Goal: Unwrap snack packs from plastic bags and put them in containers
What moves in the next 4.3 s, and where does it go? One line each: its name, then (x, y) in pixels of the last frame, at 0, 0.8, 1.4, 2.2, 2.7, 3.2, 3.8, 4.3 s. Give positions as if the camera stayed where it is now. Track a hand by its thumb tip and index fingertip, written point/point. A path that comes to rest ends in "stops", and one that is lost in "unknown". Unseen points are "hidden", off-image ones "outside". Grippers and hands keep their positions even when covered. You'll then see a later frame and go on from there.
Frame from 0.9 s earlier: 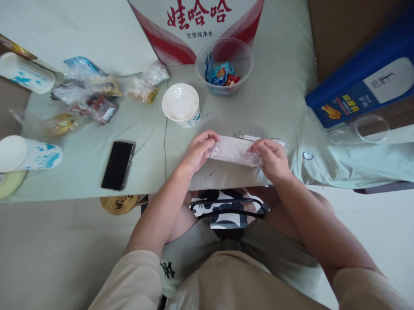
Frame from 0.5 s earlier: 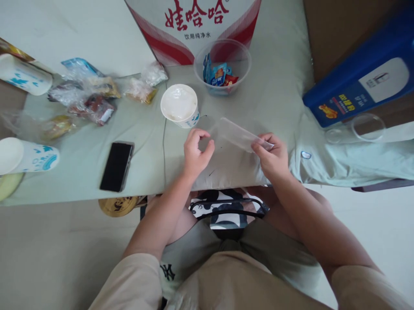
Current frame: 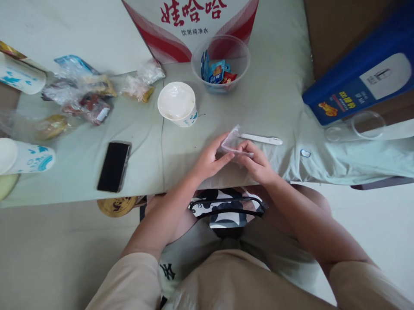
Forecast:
small clear plastic wrap: (232, 144) (229, 151) (232, 155) (235, 156) (237, 154) (232, 157) stops
left hand: (235, 155)/(234, 135) (225, 141)/(225, 148) (224, 143)/(224, 156) (232, 152)/(227, 152) (224, 155)/(223, 141) (227, 158)/(229, 144) (223, 152)/(229, 143) (221, 147)/(224, 144)
right hand: (235, 154)/(238, 157) (235, 150)/(241, 149) (242, 146)/(248, 136) (232, 154)/(239, 155) (238, 150)/(237, 146) (229, 156)/(228, 148) (231, 154)/(228, 144) (231, 155)/(229, 145)

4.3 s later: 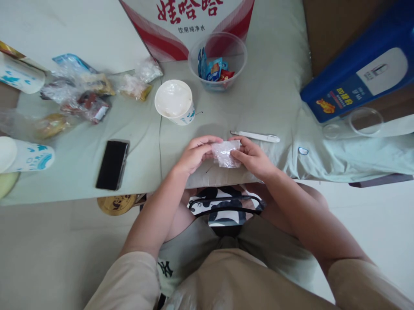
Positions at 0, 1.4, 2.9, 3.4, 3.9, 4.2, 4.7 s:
small clear plastic wrap: (226, 153) (223, 150) (178, 95) (242, 93) (286, 69) stops
white paper cup with blue print: (175, 102) (175, 102) (185, 103) (251, 93) outside stops
left hand: (217, 144)/(221, 142) (224, 150)/(219, 147) (185, 120)/(179, 120) (238, 115)/(234, 116) (266, 102)/(269, 98) (229, 146)/(219, 157) (213, 138)/(204, 149)
right hand: (228, 152)/(226, 143) (227, 149)/(231, 152) (227, 143)/(225, 152) (260, 126)/(257, 131) (295, 112)/(289, 119) (272, 125)/(274, 130) (256, 93)/(263, 78)

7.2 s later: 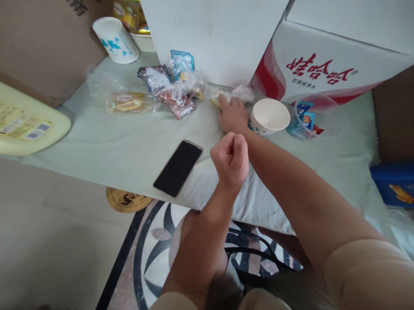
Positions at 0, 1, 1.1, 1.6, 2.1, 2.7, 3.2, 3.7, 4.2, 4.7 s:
yellow snack pack: (219, 102) (296, 161) (287, 153) (294, 160) (296, 165) (307, 180) (294, 177) (294, 169) (310, 177) (290, 185)
large clear plastic wrap: (220, 97) (301, 159) (290, 153) (294, 161) (297, 166) (303, 180) (291, 176) (299, 171) (310, 178) (288, 189)
white utility knife: (346, 194) (346, 194) (327, 186) (336, 182) (337, 180) (354, 184) stops
left hand: (244, 127)/(230, 158) (302, 171)/(302, 156) (295, 162)/(284, 148) (300, 168)/(285, 141) (305, 173)/(287, 147) (306, 170)/(295, 169) (287, 159)/(280, 157) (266, 156)/(269, 150) (290, 170)/(286, 172) (259, 178)/(248, 189)
right hand: (219, 110)/(222, 99) (331, 179)/(316, 176) (327, 184)/(322, 175) (341, 186)/(328, 181) (337, 183)/(326, 179) (308, 189)/(302, 175) (301, 194)/(288, 186) (343, 185)/(336, 177) (328, 200)/(323, 198) (315, 205)/(315, 213)

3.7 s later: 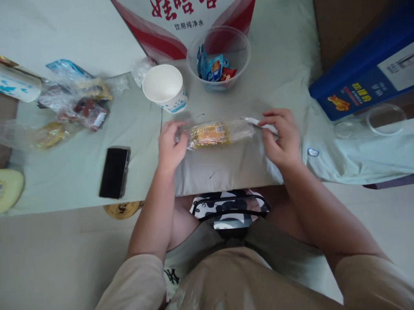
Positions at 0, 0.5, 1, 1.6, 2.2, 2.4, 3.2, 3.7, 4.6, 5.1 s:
yellow snack pack: (210, 135) (213, 139) (208, 152) (210, 151) (208, 157) (217, 160) (216, 60) stops
large clear plastic wrap: (218, 133) (216, 140) (208, 157) (206, 161) (204, 166) (203, 170) (219, 163) (215, 168) (216, 154) (218, 155)
left hand: (185, 132)/(187, 125) (194, 141)/(194, 143) (179, 158)/(171, 172) (193, 156)/(193, 138) (186, 149)/(192, 151) (195, 147)/(193, 148) (194, 140)/(199, 148) (205, 144)/(205, 152) (182, 124)/(180, 128) (174, 118)/(174, 126)
right hand: (258, 130)/(253, 125) (241, 154)/(237, 153) (241, 161)/(246, 168) (236, 156)/(229, 137) (222, 161)/(214, 152) (220, 164)/(208, 149) (212, 79)/(211, 50) (234, 142)/(229, 143) (256, 122)/(256, 127) (248, 125)/(251, 130)

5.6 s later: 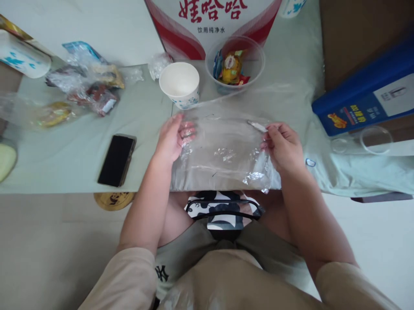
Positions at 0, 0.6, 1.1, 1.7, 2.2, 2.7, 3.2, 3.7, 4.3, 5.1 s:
large clear plastic wrap: (226, 142) (223, 126) (217, 129) (218, 132) (220, 134) (224, 136) (223, 135) (223, 135) (229, 135) (220, 144)
left hand: (182, 110)/(184, 119) (178, 108)/(179, 116) (181, 113)/(182, 117) (170, 108)/(175, 112) (182, 116)/(182, 122) (193, 126)/(191, 130) (193, 124)/(190, 131) (185, 121)/(183, 128) (185, 117)/(185, 109) (194, 129)/(195, 125)
right hand: (265, 123)/(265, 131) (275, 120)/(274, 113) (254, 133)/(263, 113) (263, 130)/(257, 129) (264, 127)/(263, 126) (261, 130)/(263, 117) (265, 129)/(262, 125) (267, 133)/(266, 133) (286, 121)/(282, 130) (234, 163)/(230, 154)

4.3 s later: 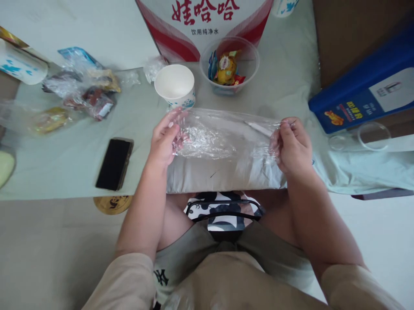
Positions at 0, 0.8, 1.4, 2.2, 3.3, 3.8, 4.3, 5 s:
large clear plastic wrap: (225, 136) (217, 145) (211, 142) (211, 140) (206, 159) (225, 156) (227, 141) (225, 142)
left hand: (180, 119)/(180, 111) (191, 130)/(191, 126) (188, 128)/(189, 127) (186, 123)/(186, 122) (208, 129)/(212, 126) (197, 119)/(198, 109) (207, 119)/(208, 127) (211, 134)/(213, 129)
right hand: (281, 120)/(278, 129) (232, 163)/(228, 154) (233, 154)/(231, 157) (232, 155)/(229, 158) (226, 152)/(221, 131) (226, 152)/(234, 153) (238, 128)/(246, 137) (243, 135)/(239, 130)

